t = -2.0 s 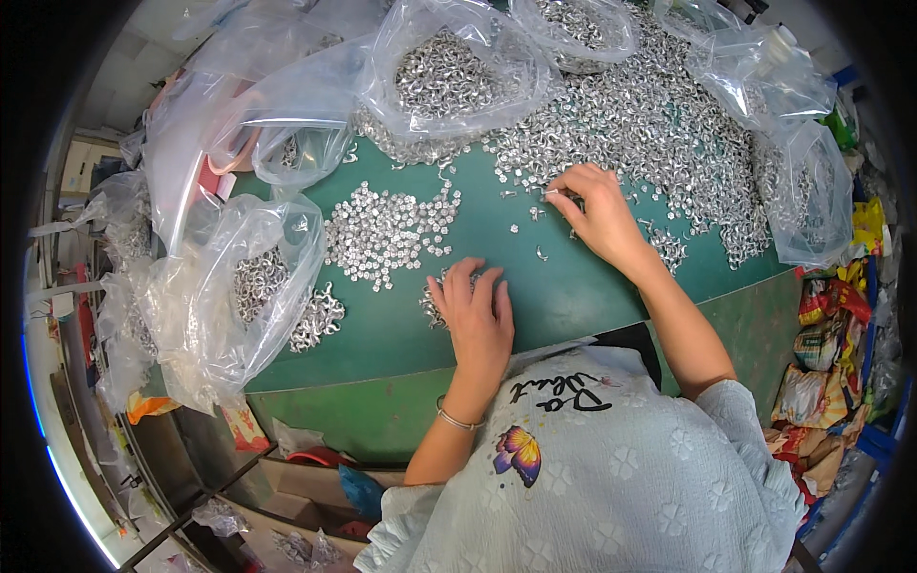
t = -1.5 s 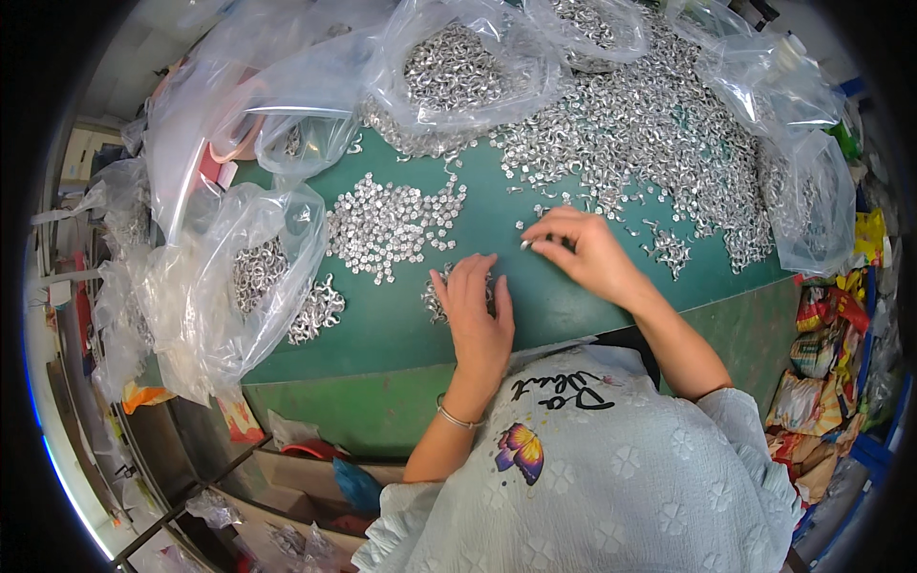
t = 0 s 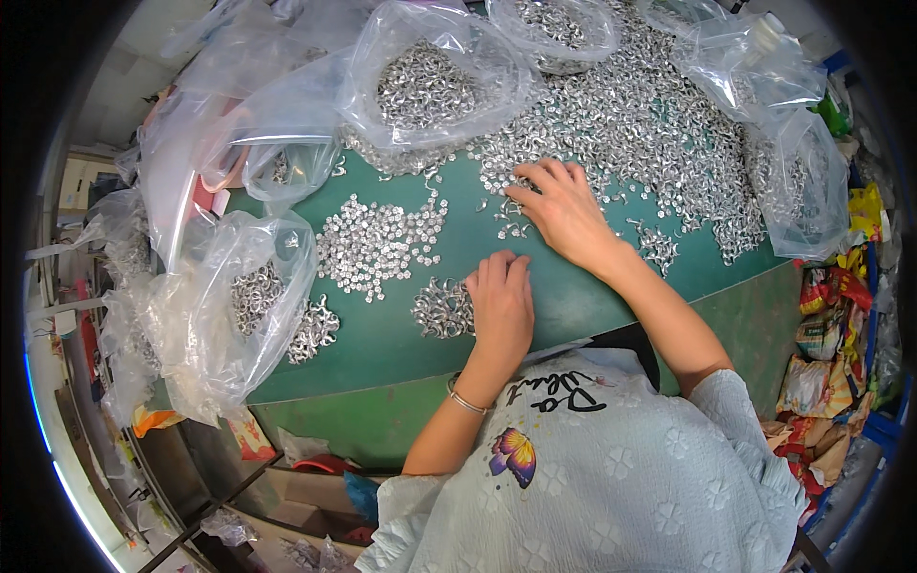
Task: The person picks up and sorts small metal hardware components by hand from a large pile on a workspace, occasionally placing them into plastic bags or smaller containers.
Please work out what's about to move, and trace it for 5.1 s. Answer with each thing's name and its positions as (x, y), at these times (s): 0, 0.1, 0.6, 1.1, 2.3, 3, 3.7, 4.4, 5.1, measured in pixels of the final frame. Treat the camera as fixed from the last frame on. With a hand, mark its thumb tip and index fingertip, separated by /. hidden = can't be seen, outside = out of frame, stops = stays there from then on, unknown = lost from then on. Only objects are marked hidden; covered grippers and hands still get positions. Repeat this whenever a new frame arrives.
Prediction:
left hand: (527, 281)/(525, 256) (523, 279)/(522, 255) (524, 281)/(529, 265) (509, 280)/(515, 266) (501, 252)/(502, 236) (527, 249)/(522, 217) (535, 257)/(529, 231) (524, 258)/(529, 232) (525, 266)/(527, 242)
right hand: (527, 211)/(517, 196) (534, 208)/(526, 191) (521, 210)/(520, 198) (516, 208)/(519, 202) (826, 252)/(832, 248) (597, 214)/(593, 197) (571, 255)/(572, 244) (568, 259)/(563, 242) (555, 273)/(552, 250)

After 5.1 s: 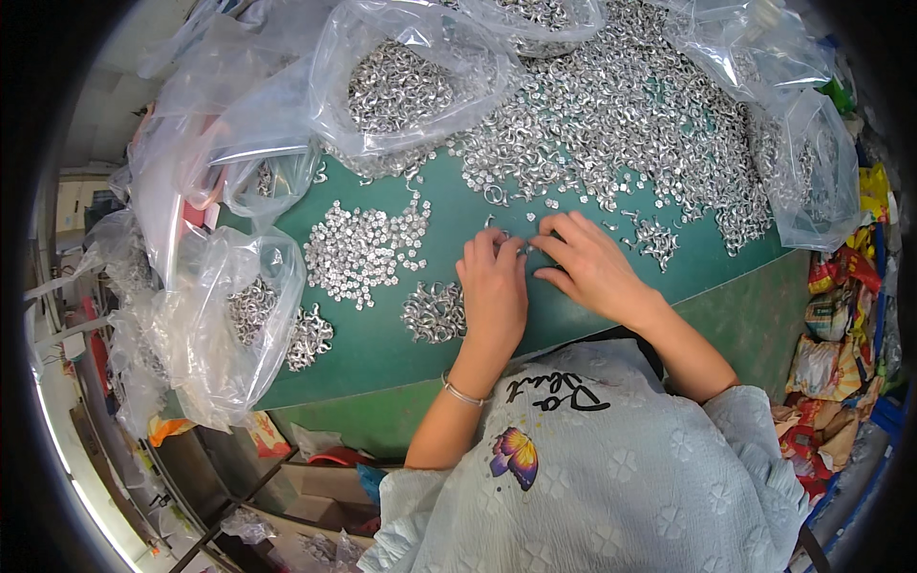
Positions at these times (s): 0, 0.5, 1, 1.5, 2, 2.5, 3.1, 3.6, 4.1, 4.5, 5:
left hand: (517, 262)/(517, 238) (500, 259)/(500, 242) (581, 289)/(587, 254) (593, 238)/(597, 223) (581, 246)/(584, 234) (574, 254)/(583, 232) (556, 251)/(558, 222) (577, 303)/(577, 272) (455, 331)/(432, 308) (438, 322)/(426, 304) (481, 323)/(470, 311)
right hand: (547, 270)/(543, 246) (584, 281)/(581, 253) (642, 237)/(643, 216) (655, 237)/(655, 224) (613, 271)/(621, 251) (614, 270)/(619, 252) (608, 267)/(597, 244) (586, 293)/(583, 281) (506, 297)/(503, 290) (481, 291)/(473, 286) (484, 292)/(475, 285)

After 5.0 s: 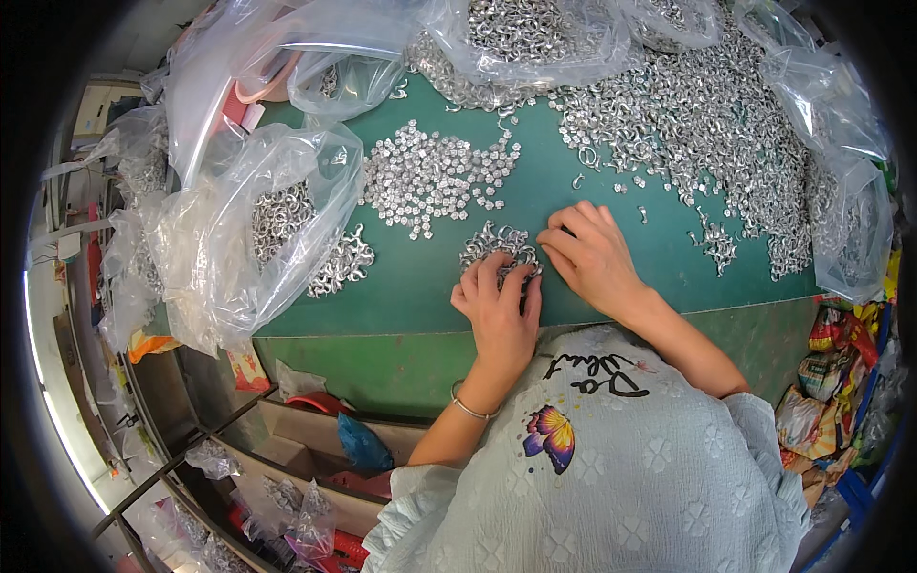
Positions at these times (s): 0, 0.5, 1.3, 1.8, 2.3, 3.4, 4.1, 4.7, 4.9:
small bunch of curved silver metal parts: (499, 251) (497, 249) (510, 256) (510, 256) (511, 258) (502, 259) (513, 259) (502, 272) (493, 275)
left hand: (536, 283)/(529, 268) (529, 286)/(522, 271) (500, 253)/(498, 234) (502, 256)/(501, 245) (499, 260)/(500, 241) (481, 281)/(475, 259) (495, 273)/(489, 233) (497, 328)/(536, 328) (507, 299)/(566, 307)
right hand: (548, 252)/(542, 242) (583, 245)/(582, 238) (586, 245)/(591, 237) (541, 238)/(537, 226) (540, 242)/(538, 230) (611, 262)/(616, 251) (578, 263)/(565, 230) (534, 285)/(505, 240) (505, 303)/(468, 255)

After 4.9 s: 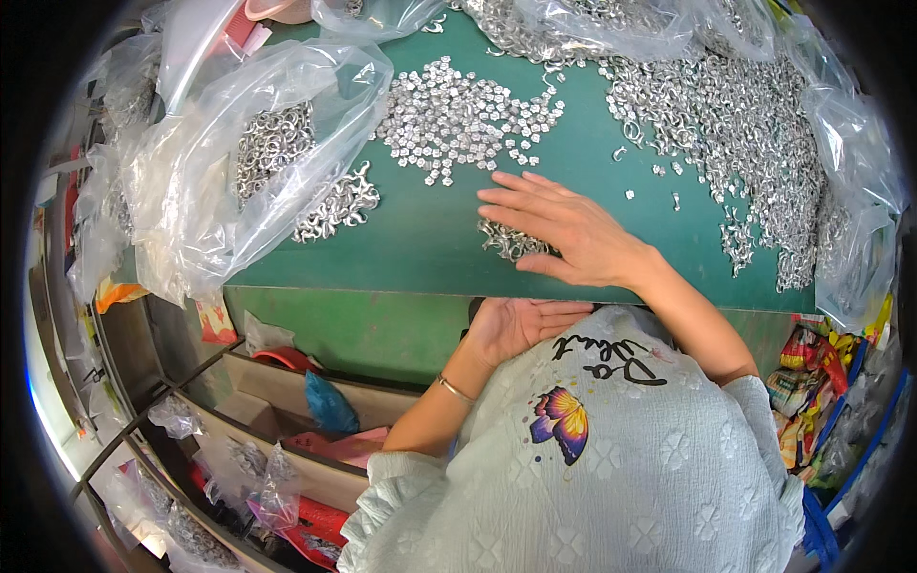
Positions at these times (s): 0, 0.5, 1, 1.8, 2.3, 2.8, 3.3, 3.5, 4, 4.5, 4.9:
small bunch of curved silver metal parts: (514, 238) (519, 282) (528, 265) (545, 233) outside outside hidden hidden hidden hidden hidden
smaller bunch of silver metal hooks: (736, 241) (736, 241) (736, 241) (736, 241) (736, 241) (736, 241) (736, 241) (736, 241) (736, 241) (723, 242) (678, 295)
left hand: (515, 266)/(574, 283) (509, 257)/(578, 269) (536, 284)/(558, 293) (554, 192)/(567, 194) outside outside outside outside (645, 324)/(653, 324) (669, 295)/(675, 305) (648, 272)/(683, 296)
right hand: (521, 269)/(489, 211) (529, 318)/(490, 287) (541, 355)/(523, 350) (640, 243)/(633, 232) (627, 242)/(622, 230) (621, 249)/(619, 236) (614, 250)/(614, 237) (616, 249)/(617, 236) (701, 267)/(728, 235) (693, 263)/(714, 214) (661, 321)/(667, 282)

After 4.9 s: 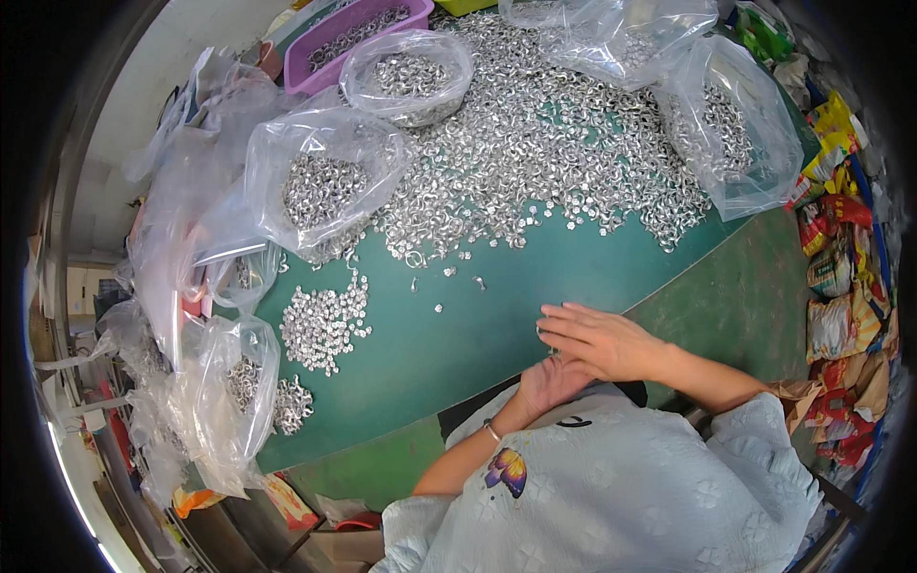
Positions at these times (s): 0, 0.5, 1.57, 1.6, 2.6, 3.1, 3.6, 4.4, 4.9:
smaller bunch of silver metal hooks: (550, 344) (547, 376) (501, 402) (499, 403) hidden hidden hidden hidden hidden
large pile of mixed silver hardware: (533, 158) (533, 158) (533, 158) (533, 158) (533, 158) (533, 158) (538, 135) (516, 151) (502, 157)
left hand: (542, 331)/(586, 328) (542, 349)/(564, 348) (499, 375)/(511, 390) (500, 377)/(511, 391) (396, 55)/(401, 56) (542, 184)/(542, 152) (538, 218)/(538, 181) (519, 136)/(507, 105) (527, 172)/(515, 138)
right hand: (568, 368)/(544, 336) (542, 345)/(524, 312) (543, 277)/(535, 255) (543, 278)/(535, 256) (539, 280)/(533, 272) (611, 243)/(623, 216) (554, 234)/(588, 183) (531, 96)/(537, 65) (509, 131)/(511, 102)

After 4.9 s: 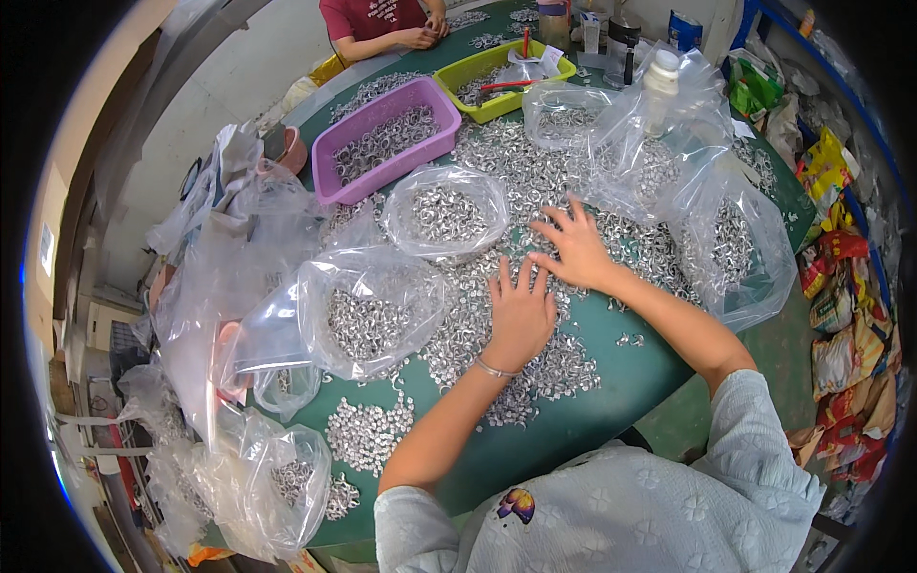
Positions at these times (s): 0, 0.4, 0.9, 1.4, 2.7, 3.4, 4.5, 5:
large pile of mixed silver hardware: (527, 279) (524, 288) (518, 304) (521, 277) (551, 276) (531, 297) stops
left hand: (550, 296)/(539, 263) (545, 356)/(536, 326) (529, 402)/(505, 366) (559, 345)/(547, 316) (506, 338)/(497, 305) (487, 362)/(491, 342) (524, 406)/(523, 389) (531, 410)/(535, 389)
right hand: (533, 255)/(534, 223) (541, 339)/(531, 299) (538, 386)/(529, 336) (559, 279)/(548, 248) (530, 370)/(518, 334) (568, 338)/(564, 326) (577, 403)/(567, 387) (549, 420)/(546, 413)

